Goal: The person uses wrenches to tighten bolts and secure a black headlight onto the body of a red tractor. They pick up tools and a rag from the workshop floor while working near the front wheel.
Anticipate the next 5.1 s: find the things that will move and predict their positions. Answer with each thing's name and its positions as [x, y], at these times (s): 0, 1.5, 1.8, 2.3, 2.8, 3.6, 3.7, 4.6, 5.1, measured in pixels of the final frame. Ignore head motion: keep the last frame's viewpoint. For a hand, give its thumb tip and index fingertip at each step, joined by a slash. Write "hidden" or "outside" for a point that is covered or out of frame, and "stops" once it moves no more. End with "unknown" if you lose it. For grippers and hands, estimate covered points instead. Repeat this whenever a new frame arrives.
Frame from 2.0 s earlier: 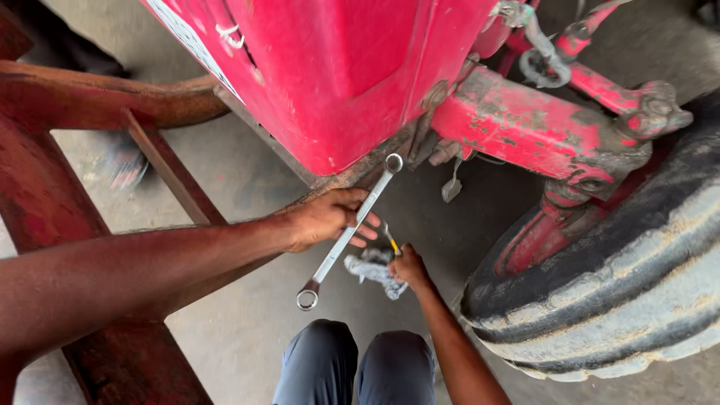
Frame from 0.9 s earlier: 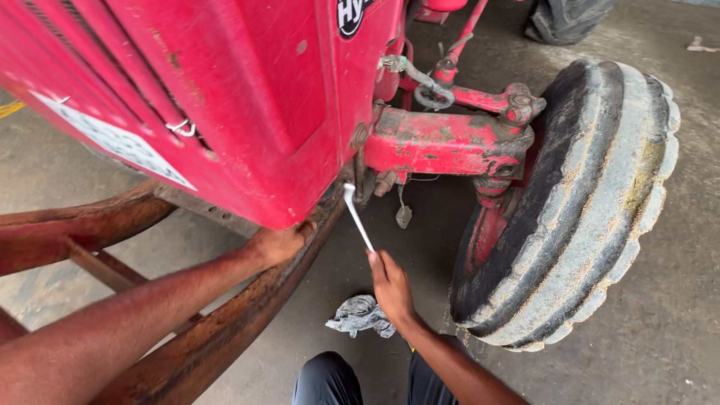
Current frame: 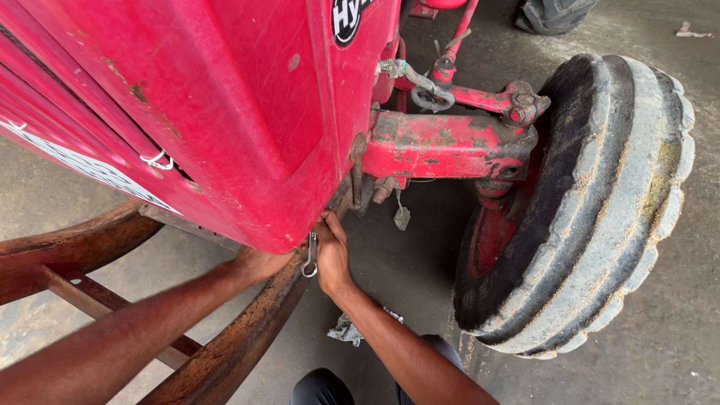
silver double ring wrench: [312, 245] hidden [326, 246] [320, 246] [377, 226] [395, 197] [396, 191] [377, 201] [376, 200]
left hand: [296, 240]/[297, 236] [312, 229]/[306, 226] [292, 241]/[298, 235] [292, 241]/[297, 235] [317, 243]/[323, 221] [363, 181]/[365, 179] [354, 183]/[353, 166] [333, 184]/[328, 180] [346, 181]/[342, 179]
right hand: [319, 220]/[311, 221] [336, 191]/[327, 207] [330, 196]/[320, 207] [330, 197]/[320, 185] [373, 206]/[364, 212] [403, 206]/[394, 201] [405, 202]/[396, 198] [387, 207]/[377, 202] [380, 205]/[369, 199]

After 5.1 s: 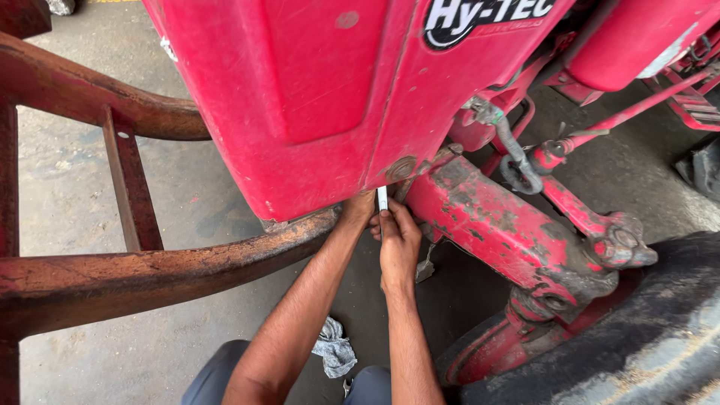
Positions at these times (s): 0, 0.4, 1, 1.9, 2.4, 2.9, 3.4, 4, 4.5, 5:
silver double ring wrench: [382, 207] [382, 223] [365, 224] [352, 216] [338, 213] [325, 215] [331, 213] [343, 215] [380, 217] hidden
left hand: [379, 173]/[379, 169] [385, 160]/[385, 160] [367, 192]/[375, 188] [355, 227]/[349, 225] [341, 220]/[340, 221] [328, 219]/[330, 210] [334, 220]/[337, 211] [348, 226]/[356, 206] [381, 186]/[385, 197] [386, 162]/[384, 145]
right hand: [383, 214]/[377, 201] [385, 213]/[381, 202] [374, 189]/[374, 169] [372, 186]/[376, 169] [377, 184]/[380, 164] [458, 157]/[451, 144] [441, 125]/[431, 114] [436, 130]/[426, 120] [437, 126]/[433, 119] [440, 119]/[429, 107]

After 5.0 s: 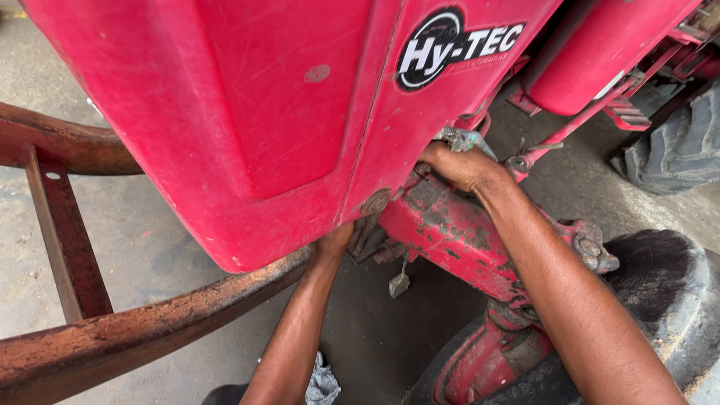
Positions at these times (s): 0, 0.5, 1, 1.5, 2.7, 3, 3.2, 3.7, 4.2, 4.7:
left hand: [356, 191]/[352, 175] [351, 197]/[347, 183] [348, 198]/[348, 190] [341, 201]/[340, 194] [348, 205]/[348, 195] [358, 205]/[360, 196] [359, 210]/[360, 198] [361, 202]/[360, 191] stops
right hand: [404, 152]/[393, 139] [402, 153]/[392, 141] [399, 152]/[388, 140] [398, 152]/[388, 139] [368, 241]/[366, 232] [354, 212]/[347, 194] [349, 204]/[343, 187] [354, 212]/[347, 197] [348, 220]/[344, 200] [358, 216]/[349, 200]

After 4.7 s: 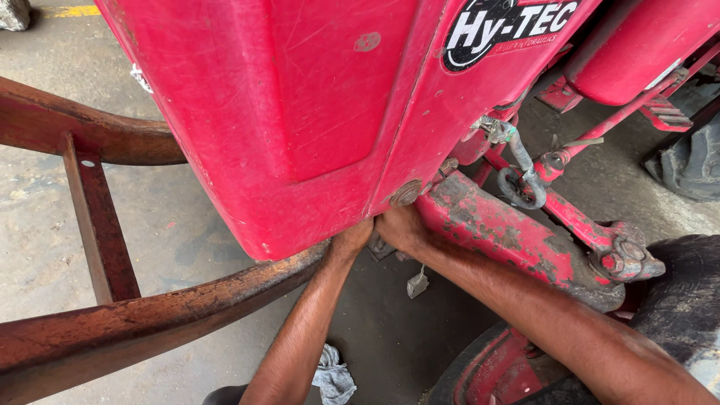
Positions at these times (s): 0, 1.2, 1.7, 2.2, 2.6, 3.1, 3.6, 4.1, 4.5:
open-end wrench with yellow band: outside outside [353, 392] [363, 367] [370, 350] [401, 306] [413, 213] [438, 203] [319, 254]
left hand: [376, 195]/[372, 183] [384, 178]/[379, 158] [434, 221]/[431, 196] [388, 202]/[391, 184] [358, 208]/[358, 194] [359, 206]/[360, 193] [367, 224]/[368, 208] [404, 226]/[397, 201] [392, 229]/[387, 209]
right hand: [373, 210]/[364, 193] [318, 301]/[318, 292] [270, 386]/[260, 376] [282, 377]/[268, 365] [383, 351]/[375, 346] [406, 285]/[403, 287] [454, 182]/[437, 180] [460, 216]/[443, 191] [378, 273]/[337, 261]

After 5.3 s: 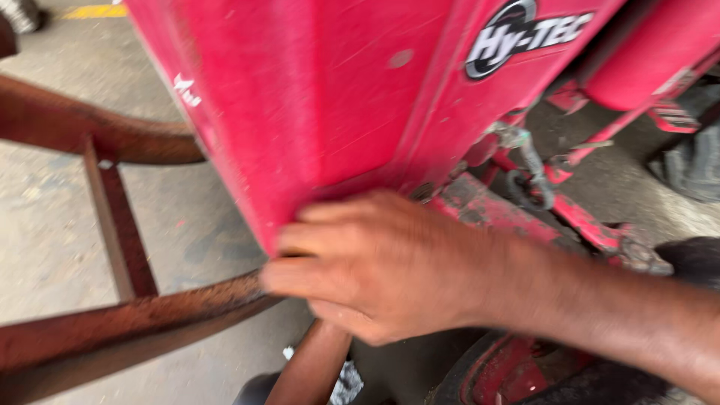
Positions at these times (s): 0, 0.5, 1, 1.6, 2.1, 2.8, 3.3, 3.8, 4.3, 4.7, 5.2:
open-end wrench with yellow band: [355, 249] [367, 255] [369, 242] [366, 254] [480, 187] [456, 186] [445, 186] [464, 221] [359, 213] [372, 222] [381, 216]
left hand: [373, 246]/[374, 231] [386, 237]/[397, 222] [369, 225]/[373, 213] [371, 208]/[396, 208] [402, 224]/[390, 195] [400, 218]/[392, 198] [399, 216]/[388, 194] [399, 216]/[389, 195] [391, 223]/[383, 208] [394, 224]/[388, 214] [398, 219]/[394, 207]
right hand: [323, 304]/[303, 287] outside/[305, 392] [382, 283]/[370, 263] [401, 265]/[380, 245] [456, 202]/[451, 220] [464, 172]/[446, 189] [459, 174]/[442, 193] [463, 223]/[451, 229] [398, 227]/[398, 213] [424, 238]/[405, 223] [430, 223]/[404, 201]

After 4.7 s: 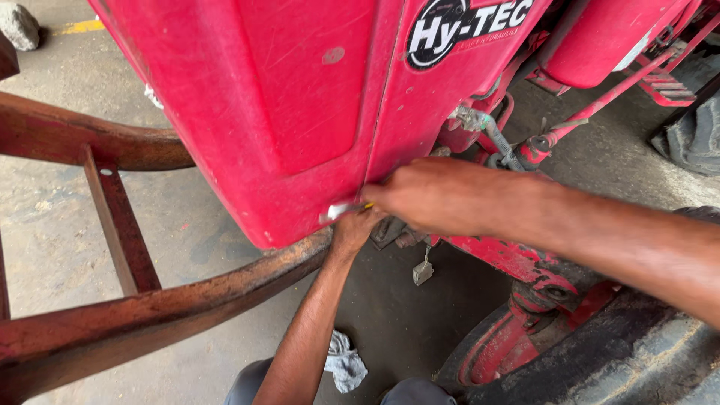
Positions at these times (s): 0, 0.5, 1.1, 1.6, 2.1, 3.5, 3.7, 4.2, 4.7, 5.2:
open-end wrench with yellow band: [362, 207] [367, 199] [338, 229] [342, 216] [357, 216] [389, 256] [378, 251] [357, 234] [428, 243] [391, 259]
left hand: [385, 208]/[380, 198] [387, 203]/[384, 191] [378, 205]/[373, 202] [362, 201]/[365, 206] [347, 195]/[341, 201] [392, 194]/[387, 182] [389, 190]/[389, 181] [335, 236]/[345, 240] [393, 200]/[389, 186] [389, 198]/[387, 190]
right hand: [400, 221]/[383, 207] [402, 205]/[375, 185] [385, 230]/[372, 219] [355, 204]/[342, 209] [361, 187]/[354, 195] [391, 254]/[392, 224] [390, 243]/[371, 227] [376, 220]/[361, 220] [427, 256]/[419, 235] [399, 262]/[384, 253]

